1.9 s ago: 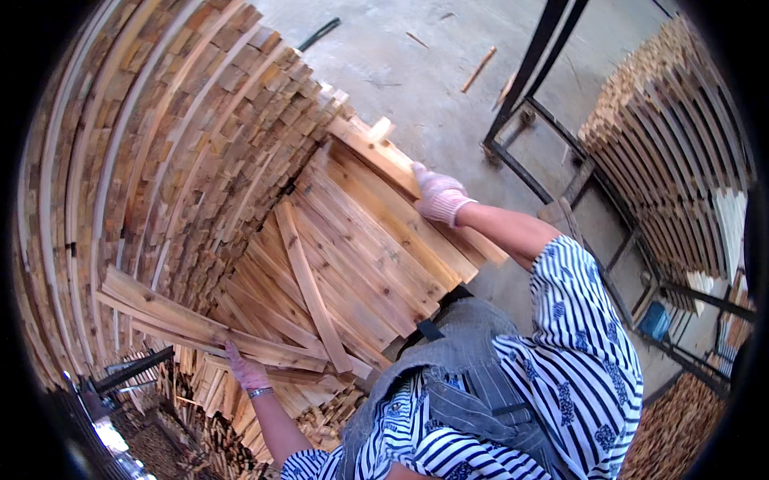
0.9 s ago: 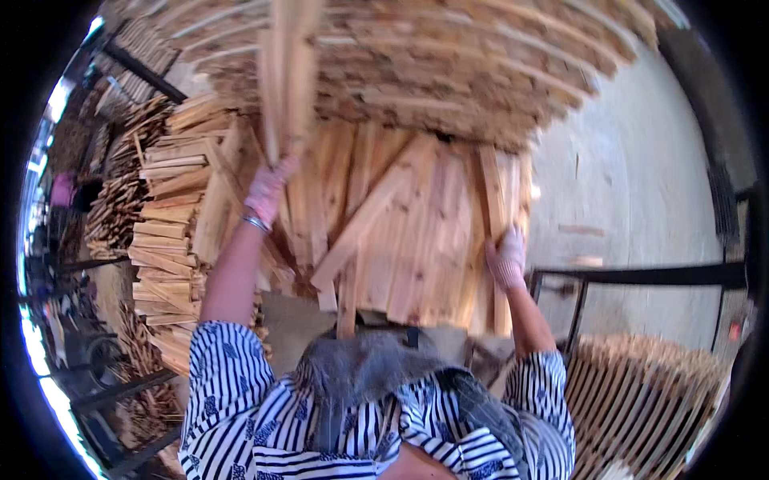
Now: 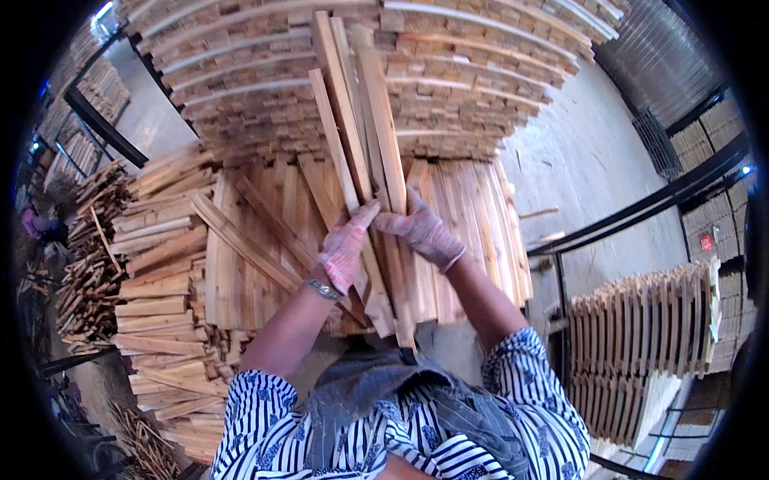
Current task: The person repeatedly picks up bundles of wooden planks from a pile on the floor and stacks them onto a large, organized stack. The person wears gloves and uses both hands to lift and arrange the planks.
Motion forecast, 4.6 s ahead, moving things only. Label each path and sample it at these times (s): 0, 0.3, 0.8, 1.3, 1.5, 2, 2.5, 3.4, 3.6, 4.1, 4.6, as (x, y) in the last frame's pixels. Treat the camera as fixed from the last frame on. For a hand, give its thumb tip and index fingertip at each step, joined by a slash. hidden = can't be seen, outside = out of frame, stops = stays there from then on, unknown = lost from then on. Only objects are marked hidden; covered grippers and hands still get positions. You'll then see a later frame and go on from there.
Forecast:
bundle of long wooden planks: (370, 180) (435, 255) (480, 263) (481, 255) stops
flat wooden plank: (394, 230) (394, 230) (394, 230) (394, 230) (393, 239) (429, 263) (412, 280) stops
thin wooden slat: (342, 180) (416, 267) (465, 274) (321, 303) (281, 297) (223, 301) (214, 275) stops
small bunch of tan planks: (258, 252) (258, 252) (258, 252) (258, 252) (258, 252) (258, 252) (264, 263) (249, 271) (230, 254) (230, 195) (235, 170)
brown wooden plank: (294, 246) (294, 246) (294, 246) (294, 246) (294, 246) (294, 246) (294, 246) (301, 241) (309, 245) (292, 164) (371, 136)
left hand: (373, 210)/(373, 201) (442, 281)/(436, 278) (480, 286)/(479, 280) (280, 273)/(286, 276) (254, 262)/(259, 267) (241, 284)/(210, 287) (267, 247)/(241, 252) (245, 273)/(250, 264) (223, 252)/(228, 233) (291, 247)/(281, 208) (254, 210)/(256, 200)
right hand: (380, 223)/(380, 200) (446, 277)/(442, 262) (479, 279)/(494, 261) (452, 263)/(469, 229) (387, 238)/(413, 215) (427, 278)/(429, 252) (384, 260)/(401, 237) (314, 263)/(321, 253) (308, 273)/(319, 242) (293, 262)/(312, 215) (374, 234)/(389, 199)

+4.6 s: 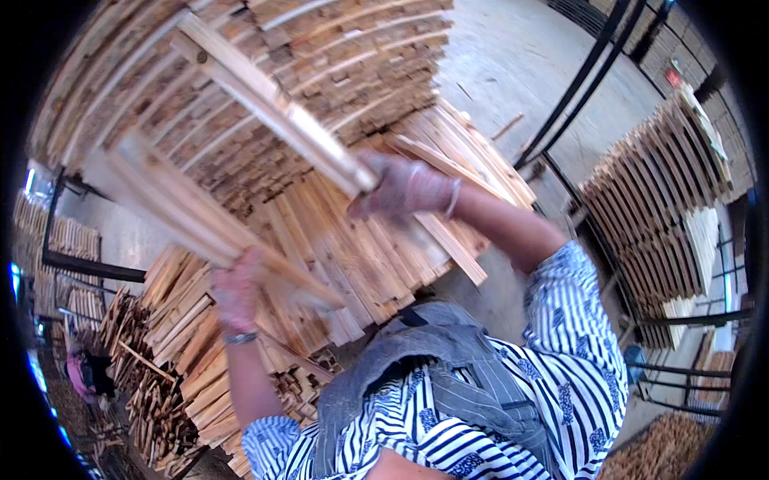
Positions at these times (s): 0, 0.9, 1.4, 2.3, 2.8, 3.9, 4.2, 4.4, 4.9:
bundle of long wooden planks: (463, 174) (463, 174) (463, 174) (463, 174) (463, 174) (463, 174) (463, 174) (463, 174) (434, 236)
small bunch of tan planks: (216, 228) (260, 271) (279, 192) (267, 219) (274, 213) (278, 203) (280, 191) (300, 193) (270, 215)
brown wooden plank: (306, 138) (433, 169) (395, 182) (393, 172) (406, 160) (382, 151) stops
left hand: (250, 253)/(249, 244) (275, 311)/(243, 290) (272, 209)/(265, 189) (286, 216)/(278, 199) (277, 220)/(271, 203) (272, 221)/(263, 200) (272, 216)/(261, 187) (311, 237)/(292, 204) (311, 292)/(290, 276)
right hand: (356, 215)/(354, 181) (446, 179)/(444, 166) (412, 183)/(407, 173) (416, 165)/(398, 154) (420, 147)/(403, 140) (448, 168)/(430, 137) (497, 235)/(479, 210) (497, 232)/(464, 191) (475, 246)/(444, 218)

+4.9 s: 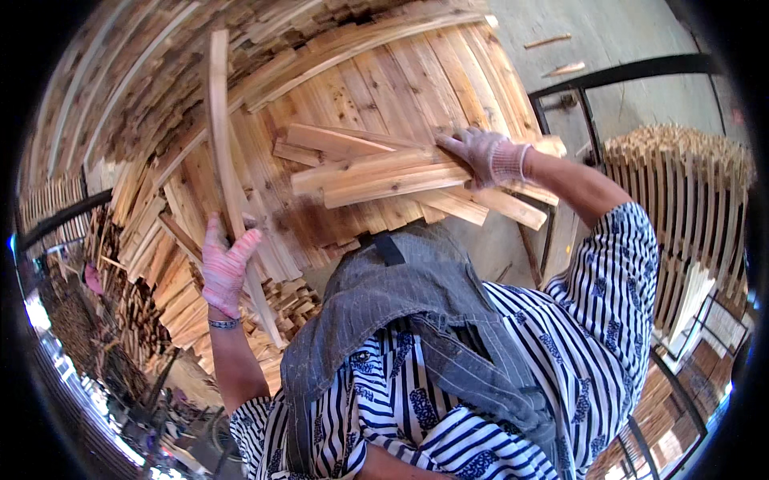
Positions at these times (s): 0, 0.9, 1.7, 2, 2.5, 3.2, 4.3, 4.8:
bundle of long wooden planks: (421, 170) (205, 134) (201, 230) (209, 287) (228, 264) (240, 267) (267, 212) (274, 284)
flat wooden plank: (379, 178) (379, 178) (379, 178) (379, 178) (379, 178) (427, 160) (419, 171) (324, 54)
left hand: (254, 231)/(234, 204) (254, 180)/(230, 153) (209, 249)/(215, 220) (196, 294)/(191, 279) (229, 239)/(214, 241) (246, 244)/(237, 250) (229, 195)/(234, 193) (235, 283)/(245, 280)
right hand: (472, 185)/(441, 138) (265, 191)/(266, 107) (276, 219)/(264, 199) (414, 123)/(426, 106) (437, 168)/(438, 151) (437, 175)/(436, 158) (491, 242)/(470, 190) (394, 59)/(352, 30)

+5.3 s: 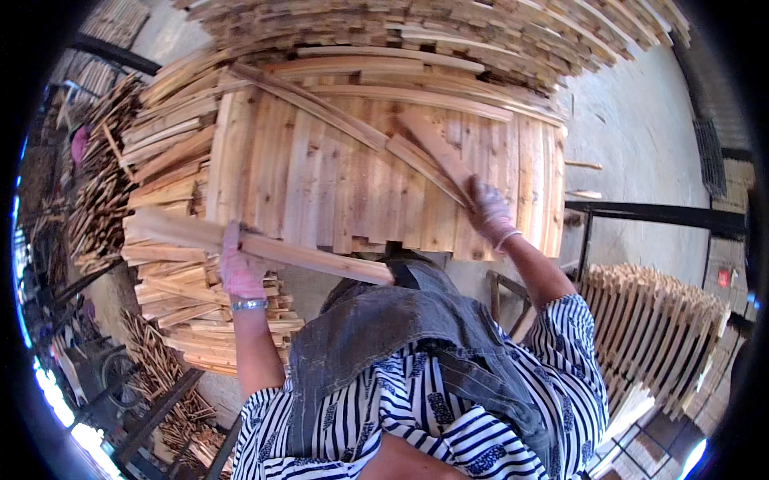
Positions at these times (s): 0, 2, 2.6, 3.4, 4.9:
bundle of long wooden planks: (262, 247) (241, 271) (275, 278) (208, 265) (324, 195)
pair of reddish wooden planks: (463, 182) (473, 251) (480, 258) (566, 199) (473, 229)
left hand: (242, 234)/(239, 230) (215, 261)/(206, 252) (257, 265)/(264, 259) (232, 246)/(230, 241) (317, 207)/(324, 180)
right hand: (466, 209)/(476, 179) (476, 244)/(480, 237) (511, 255)/(500, 246) (551, 217)/(560, 211) (480, 234)/(479, 223)

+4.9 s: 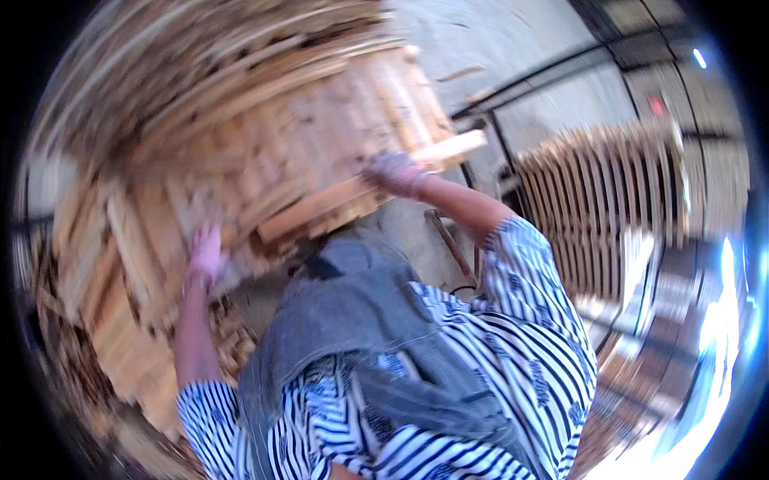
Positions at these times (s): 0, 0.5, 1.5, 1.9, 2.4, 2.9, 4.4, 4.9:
bundle of long wooden planks: (222, 240) (219, 248) (208, 257) stops
thin wooden slat: (186, 166) (186, 166) (240, 120) (166, 184) (160, 255) (163, 236) (135, 246) (134, 242)
pair of reddish wooden planks: (375, 186) (366, 179) (314, 202) stops
narrow brown plank: hidden hidden (164, 188) (156, 184) (158, 236) (155, 228) (137, 239) (137, 237)
left hand: (225, 253)/(217, 226) (227, 264)/(214, 235) (176, 183)/(179, 181) (155, 184)/(169, 173) (142, 238)/(151, 234) (170, 228)/(150, 246) (130, 251)/(130, 252) (133, 241)/(133, 243)
right hand: (379, 188)/(374, 178) (368, 188)/(355, 178) (245, 117)/(249, 111) (153, 159)/(163, 154) (261, 61)/(261, 59) (258, 45)/(264, 39) (153, 259)/(155, 244) (149, 252)/(153, 237)

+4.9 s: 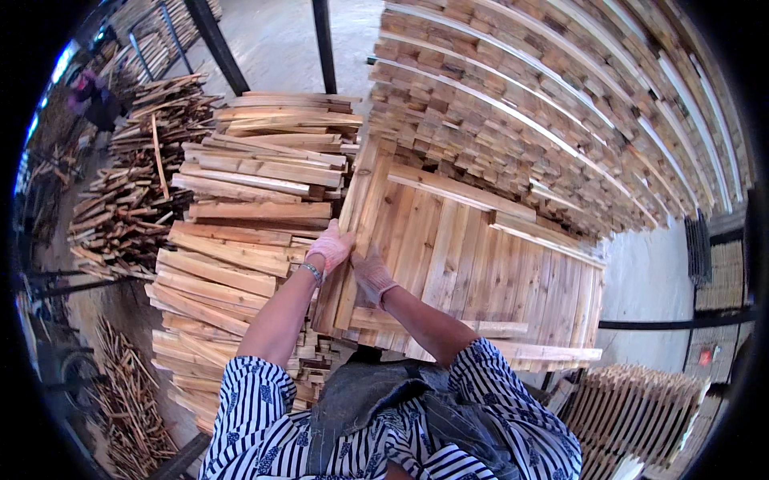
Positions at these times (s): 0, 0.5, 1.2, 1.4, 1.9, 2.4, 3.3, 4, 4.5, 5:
narrow brown plank: (363, 238) (365, 235) (357, 252) stops
bundle of pale wooden planks: hidden hidden (264, 420) (278, 423) (268, 405) (233, 395) (243, 402) (280, 407) (289, 413) (262, 416)
yellowish wooden plank: (216, 312) (216, 312) (216, 312) (216, 312) (242, 370) (216, 395) (232, 406) (257, 418) (261, 423) (280, 423)
left hand: (354, 235)/(338, 229) (364, 237)/(352, 217) (297, 401)/(281, 405) (270, 412)/(269, 415) (327, 411)/(305, 425) (236, 405)/(238, 402) (238, 403)/(246, 394) (314, 420)/(315, 409) (300, 417)/(306, 407) (246, 426)/(247, 406)
right hand: (353, 256)/(363, 246) (358, 245)/(354, 243) (352, 376)/(344, 377) (323, 364)/(328, 376) (279, 358)/(289, 357) (273, 416)/(279, 398) (228, 392)/(225, 365) (289, 395)/(296, 388) (289, 404)/(298, 399) (282, 448)/(254, 387)

